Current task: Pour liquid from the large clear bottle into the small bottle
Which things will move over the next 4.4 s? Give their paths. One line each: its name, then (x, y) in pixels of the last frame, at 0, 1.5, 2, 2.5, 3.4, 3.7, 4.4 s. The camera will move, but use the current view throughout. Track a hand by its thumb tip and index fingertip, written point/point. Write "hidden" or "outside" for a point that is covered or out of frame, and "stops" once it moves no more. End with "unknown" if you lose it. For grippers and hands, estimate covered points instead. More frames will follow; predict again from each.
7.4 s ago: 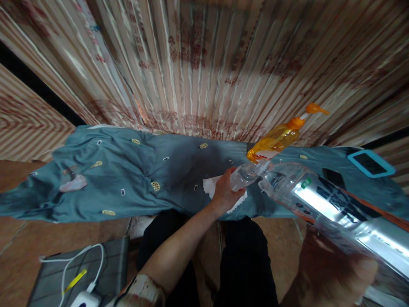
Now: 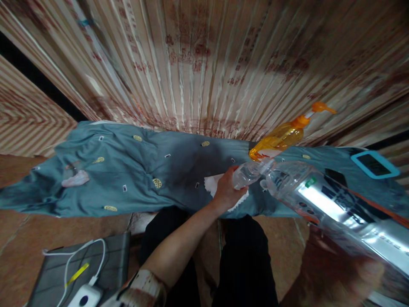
large clear bottle with silver label: hidden (356, 219) (374, 229) (372, 224) (360, 212) (356, 201) (346, 199)
small clear plastic bottle: (247, 174) (247, 175) (251, 172) (258, 168) (255, 167) (243, 172) (243, 176)
left hand: (247, 188)/(241, 169) (253, 193)/(237, 162) (256, 166)/(251, 145) (264, 176)/(275, 158) (266, 174)/(269, 149) (253, 187)/(234, 149) (243, 188)/(236, 169)

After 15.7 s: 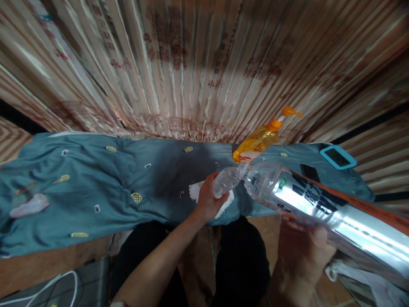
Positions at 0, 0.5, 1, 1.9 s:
large clear bottle with silver label: (329, 211) (334, 219) (336, 219) (327, 216)
right hand: (312, 220)/(322, 200) (309, 222)/(331, 203) (310, 224)/(335, 208) (319, 228)/(321, 203)

